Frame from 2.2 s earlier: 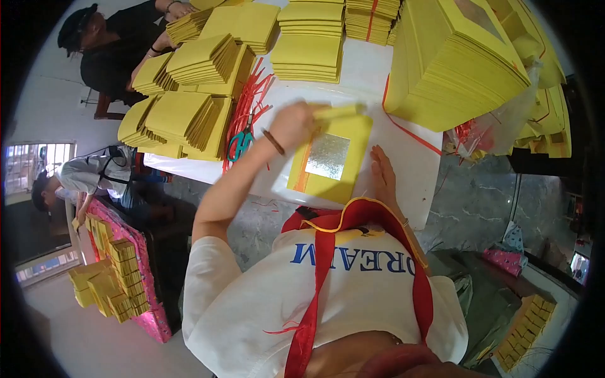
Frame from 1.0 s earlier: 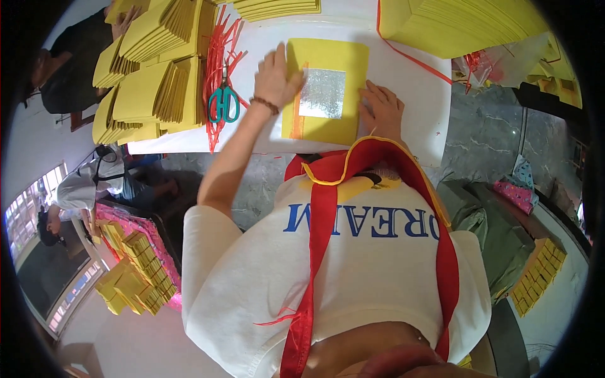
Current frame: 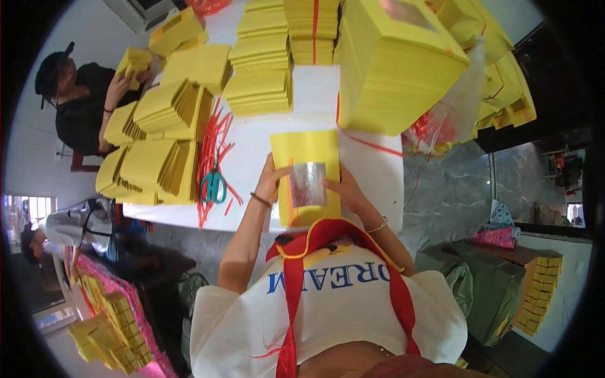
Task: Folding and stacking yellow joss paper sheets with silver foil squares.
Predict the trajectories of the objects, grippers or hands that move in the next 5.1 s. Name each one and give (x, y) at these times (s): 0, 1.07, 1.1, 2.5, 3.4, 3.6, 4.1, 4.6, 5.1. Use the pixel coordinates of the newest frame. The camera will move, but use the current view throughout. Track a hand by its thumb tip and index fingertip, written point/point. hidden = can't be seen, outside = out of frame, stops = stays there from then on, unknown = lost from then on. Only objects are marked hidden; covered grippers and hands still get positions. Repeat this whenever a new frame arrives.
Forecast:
thin sheaf of yellow joss paper with silver foil: (307, 180) (307, 166) (307, 168) (311, 175) (303, 174) stops
left hand: (291, 170)/(286, 151) (321, 173)/(317, 155) (321, 174)/(317, 156) (308, 165)/(311, 167) (318, 169)/(312, 153) (316, 168)/(311, 154) (306, 166)/(305, 160) (319, 170)/(311, 154) (311, 168)/(310, 164)
right hand: (325, 179)/(328, 160) (325, 159)/(320, 155) (324, 160)/(320, 156) (336, 161)/(326, 159) (323, 169)/(322, 156) stops

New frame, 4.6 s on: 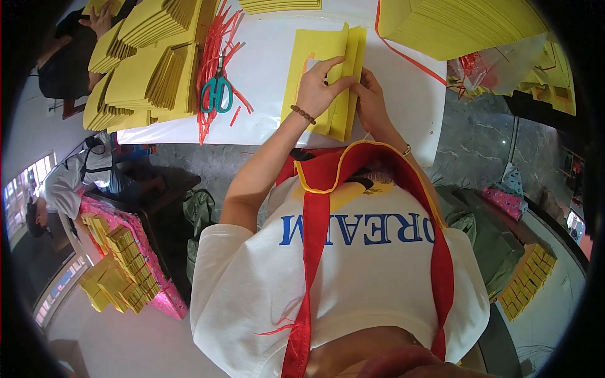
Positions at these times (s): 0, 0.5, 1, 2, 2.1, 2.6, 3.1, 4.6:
left hand: (349, 80)/(341, 61) (339, 76)/(338, 72) (330, 71)/(331, 62) (350, 85)/(340, 64) (348, 84)/(339, 64) (332, 79)/(331, 74) (331, 76)/(334, 70) (343, 88)/(340, 64)
right hand: (349, 81)/(349, 67) (351, 82)/(350, 68) (364, 72)/(349, 67) (356, 74)/(346, 71) (356, 74)/(347, 72) (359, 74)/(350, 74) (350, 75)/(344, 76) (356, 71)/(340, 67)

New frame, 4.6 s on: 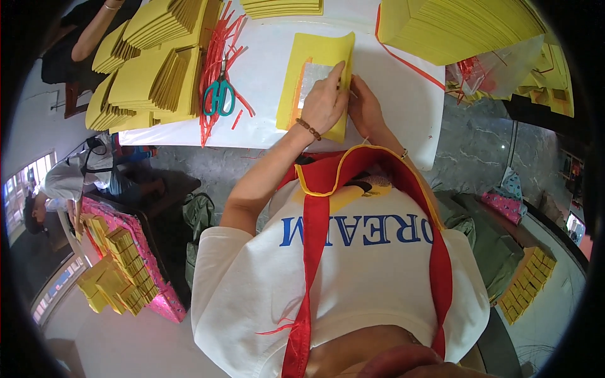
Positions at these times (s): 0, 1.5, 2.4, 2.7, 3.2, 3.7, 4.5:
thin sheaf of yellow joss paper with silver foil: (316, 87) (375, 100) (387, 101) stops
thick stack of yellow joss paper with silver foil: (459, 21) (459, 21) (459, 21) outside outside outside outside
left hand: (343, 93)/(340, 69) (334, 73)/(331, 53) unknown
right hand: (356, 77)/(341, 73) (395, 100)/(400, 82) (526, 24)/(522, 11) unknown

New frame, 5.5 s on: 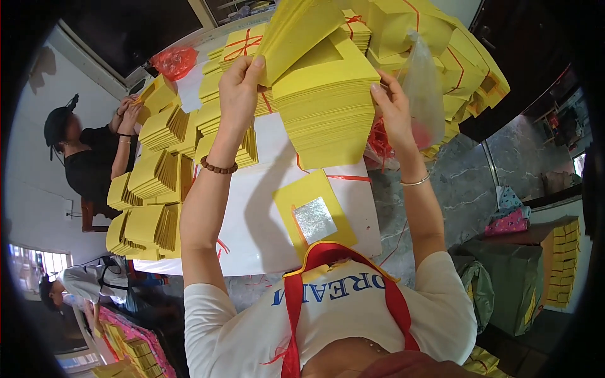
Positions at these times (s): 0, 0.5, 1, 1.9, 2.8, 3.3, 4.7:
thick stack of yellow joss paper with silver foil: (323, 87) (328, 81) (330, 81) (328, 79) (323, 79) (328, 80) (326, 65)
left hand: (263, 58)/(267, 69) (293, 83)/(283, 82) (308, 84)/(290, 77) (298, 75)/(293, 73) (265, 69)/(274, 60) (262, 85)/(274, 77) (306, 95)/(293, 27)
right hand: (373, 83)/(372, 70) (373, 85)/(372, 72) (378, 87)/(373, 78) (369, 103)/(367, 91) (377, 67)/(369, 56) (392, 76)/(372, 66) (346, 106)/(368, 82)

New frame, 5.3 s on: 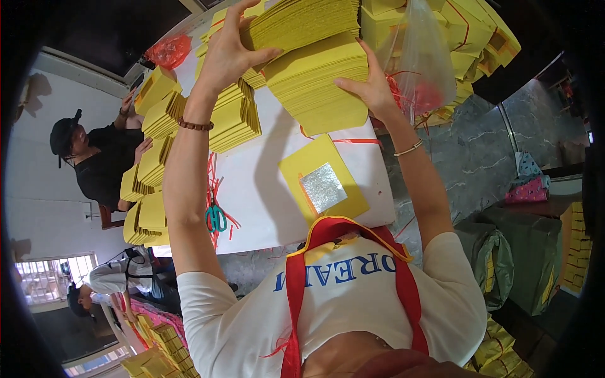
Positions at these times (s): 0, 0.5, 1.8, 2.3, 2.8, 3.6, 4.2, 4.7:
thick stack of yellow joss paper with silver foil: (307, 22) (305, 39) (315, 46) (324, 42) stops
left hand: (277, 49)/(256, 1) (281, 50)/outside (305, 57)/(294, 21) (326, 73)/(322, 22) (324, 73)/(326, 21) (329, 82)/(340, 33) (328, 76)/(335, 27) (326, 76)/(332, 28)
right hand: (336, 78)/(354, 42) (330, 57)/(351, 22) (341, 64)/(353, 32) (348, 64)/(361, 33) (347, 75)/(357, 57) (347, 77)/(357, 58) (346, 77)/(356, 58) (352, 69)/(355, 56)

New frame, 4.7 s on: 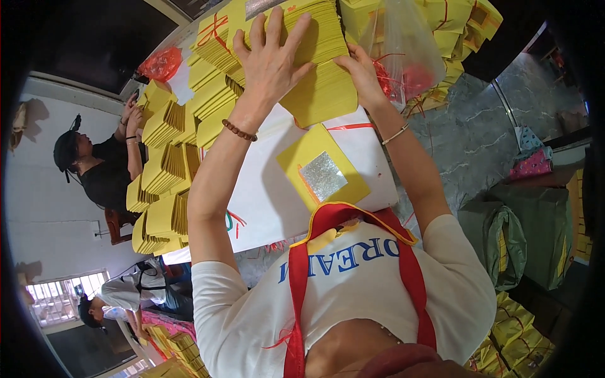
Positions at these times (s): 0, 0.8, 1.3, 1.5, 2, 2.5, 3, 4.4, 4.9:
thick stack of yellow joss paper with silver foil: (301, 36) (292, 24) (292, 6) (283, 2) (279, 7) (267, 33) (234, 38) (260, 187) (246, 182)
left hand: (309, 65)/(307, 19) (302, 53)/(298, 5) (284, 34)/outside (288, 29)/outside (287, 35)/outside (216, 26)/(230, 31) (181, 55)/(195, 47) (244, 214)/(228, 194) (220, 204)/(216, 186)
right hand: (334, 57)/(337, 45) (329, 39)/(331, 22) (347, 52)/(344, 48) (344, 54)/(341, 50) (328, 12)/(290, 19) (323, 16)/(293, 12) (278, 11)/(254, 15) (282, 160)/(277, 169) (264, 160)/(263, 160)

